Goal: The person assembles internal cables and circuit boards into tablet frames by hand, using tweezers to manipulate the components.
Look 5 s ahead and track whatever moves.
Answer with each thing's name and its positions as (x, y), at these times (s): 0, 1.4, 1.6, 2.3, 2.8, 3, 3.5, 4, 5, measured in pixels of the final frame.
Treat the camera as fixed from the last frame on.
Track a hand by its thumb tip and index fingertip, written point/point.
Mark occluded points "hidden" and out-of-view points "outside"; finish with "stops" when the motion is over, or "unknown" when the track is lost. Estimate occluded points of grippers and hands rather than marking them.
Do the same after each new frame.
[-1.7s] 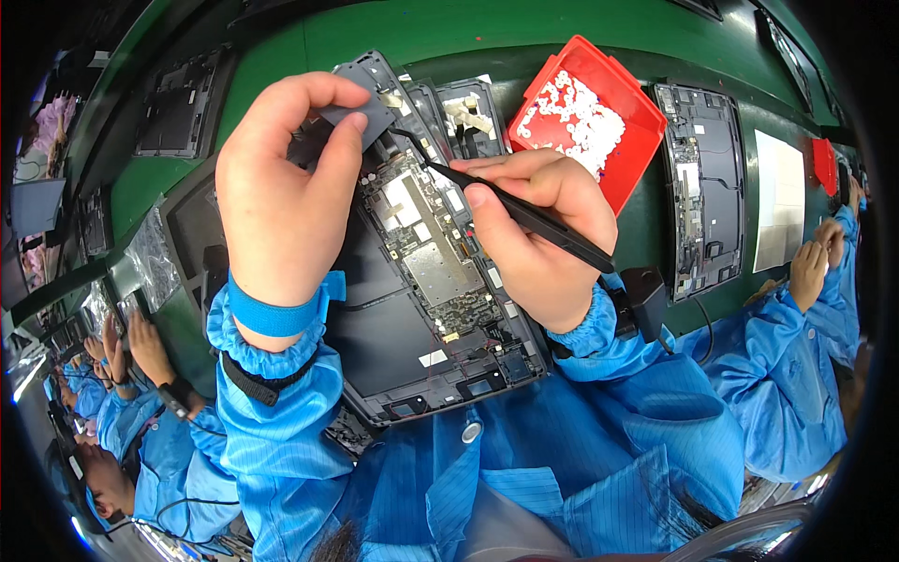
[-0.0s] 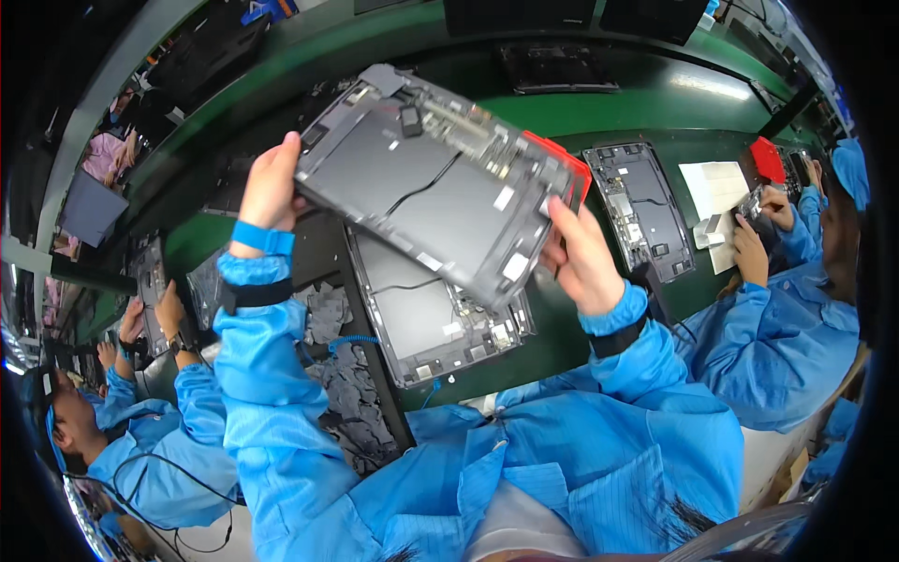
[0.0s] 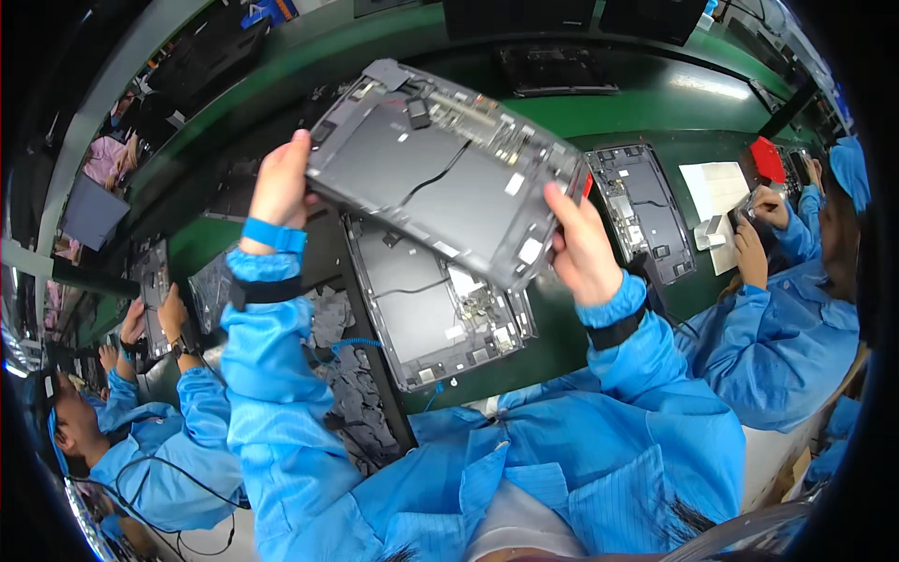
black tweezers: hidden (551, 90) (491, 86) (532, 284) (514, 295) (496, 301) (526, 291) (558, 279) (546, 301)
gray tablet frame with circuit board: (440, 173) (476, 109) (415, 101) (433, 136) stops
gray tablet frame with circuit board: hidden (335, 98) (303, 101) (424, 273) (425, 265) stops
left hand: (302, 128)/(322, 150) (261, 121)/(278, 120) (224, 134)/(239, 131) (348, 205)/(354, 190) (471, 295)/(479, 282) (467, 296)/(477, 284) (482, 291)/(478, 282) (475, 304)/(482, 294) (479, 313)/(484, 302)
right hand: (543, 195)/(533, 183) (528, 88)/(528, 98) (477, 82)/(472, 96) (516, 295)/(505, 268) (515, 294)/(507, 282) (500, 297)/(496, 285) (544, 214)/(547, 206) (530, 295)/(536, 275) (514, 313)/(523, 294)

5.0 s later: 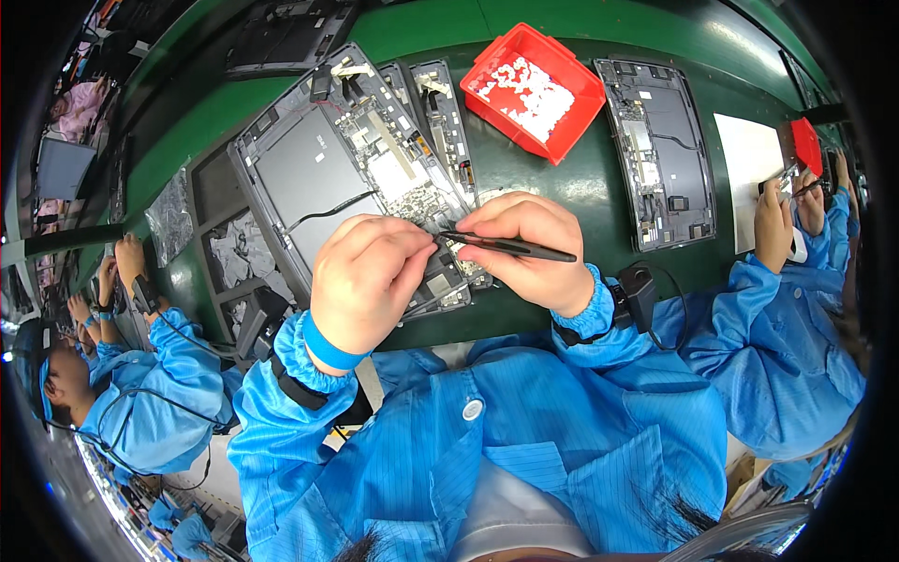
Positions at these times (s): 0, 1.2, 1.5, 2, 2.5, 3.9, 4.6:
black tweezers: (508, 246) (503, 257) (504, 256) (500, 259) (504, 268) (515, 269) (509, 274)
left hand: (419, 250)/(422, 239) (425, 277)/(432, 246) (418, 258)/(425, 244) (451, 284)/(449, 264) (431, 282)/(443, 263) (343, 294)/(354, 271) (231, 256)/(225, 248)
right hand: (462, 257)/(477, 233) (458, 259)/(477, 241) (458, 261)/(476, 240) (454, 260)/(475, 240) (457, 264)/(475, 243) (475, 267)/(501, 252) (467, 273)/(495, 260)

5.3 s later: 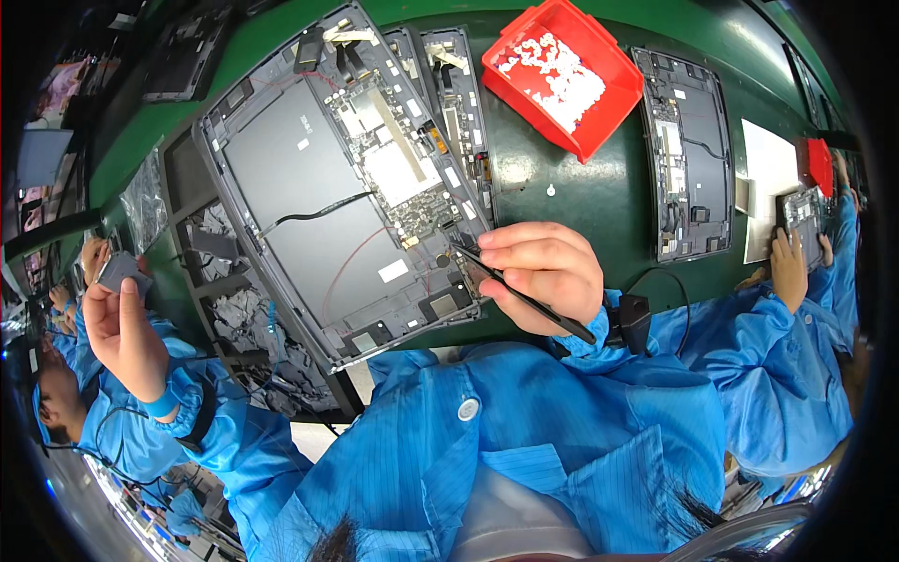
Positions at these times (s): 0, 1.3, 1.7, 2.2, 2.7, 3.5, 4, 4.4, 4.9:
black tweezers: (524, 294) (461, 131) (480, 86) (479, 85) (481, 98) (482, 100) (478, 111) (461, 135) (460, 129)
small gray cover plate: (122, 273) (323, 36) (305, 32) (310, 34) (315, 35) (335, 52) (334, 50) (341, 59) (348, 54)
left hand: (121, 284)/(113, 273) (328, 41)/(332, 24) (310, 38)/(313, 19) unknown
right hand: (477, 286)/(511, 280) (411, 128)/(444, 106) (444, 82)/(463, 76) (447, 76)/(456, 82) (425, 88)/(452, 92) (426, 86)/(456, 93) (420, 98)/(455, 99) (409, 112)/(449, 114) (407, 110)/(445, 110)

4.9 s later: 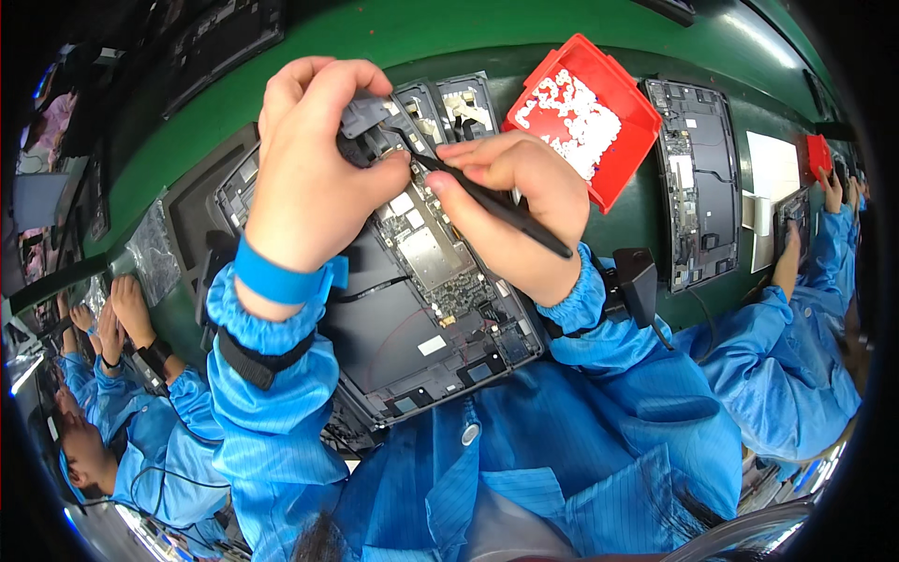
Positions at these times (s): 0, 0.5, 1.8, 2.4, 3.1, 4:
black tweezers: (492, 204) (588, 247) (614, 232) (615, 241) (656, 280) (516, 349)
gray tablet frame with circuit board: (393, 267) (384, 254) (341, 7) stops
gray tablet frame with circuit board: (222, 51) (222, 51) (203, 59) (200, 67) (375, 227) (411, 256)
small gray cover plate: (365, 115) (344, 96) hidden hidden hidden hidden
left hand: (379, 157)/(376, 91) (268, 140)/(256, 141) (172, 87)/(159, 109) (141, 110)/(153, 124) (252, 111)/(271, 119) (464, 328)/(470, 313)
right hand: (436, 183)/(476, 184) (542, 232)/(576, 221) (606, 226)/(627, 223) (587, 219)/(613, 220) (633, 251)/(663, 258) (489, 319)/(496, 316)

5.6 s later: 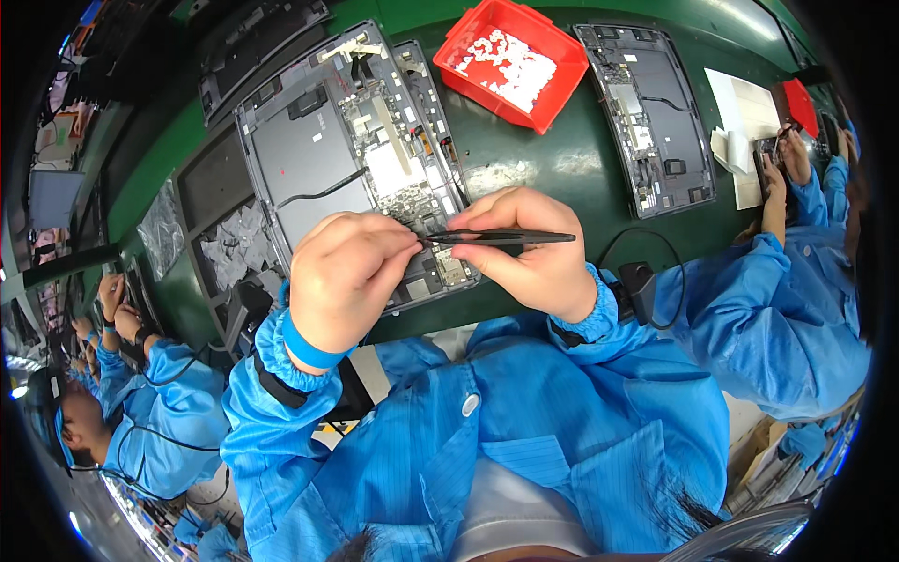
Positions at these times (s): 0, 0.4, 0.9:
left hand: (403, 250)/(407, 239) (415, 269)/(426, 250) (431, 288)/(437, 259)
right hand: (458, 251)/(472, 228) (459, 249)/(473, 233) (456, 261)/(474, 248)

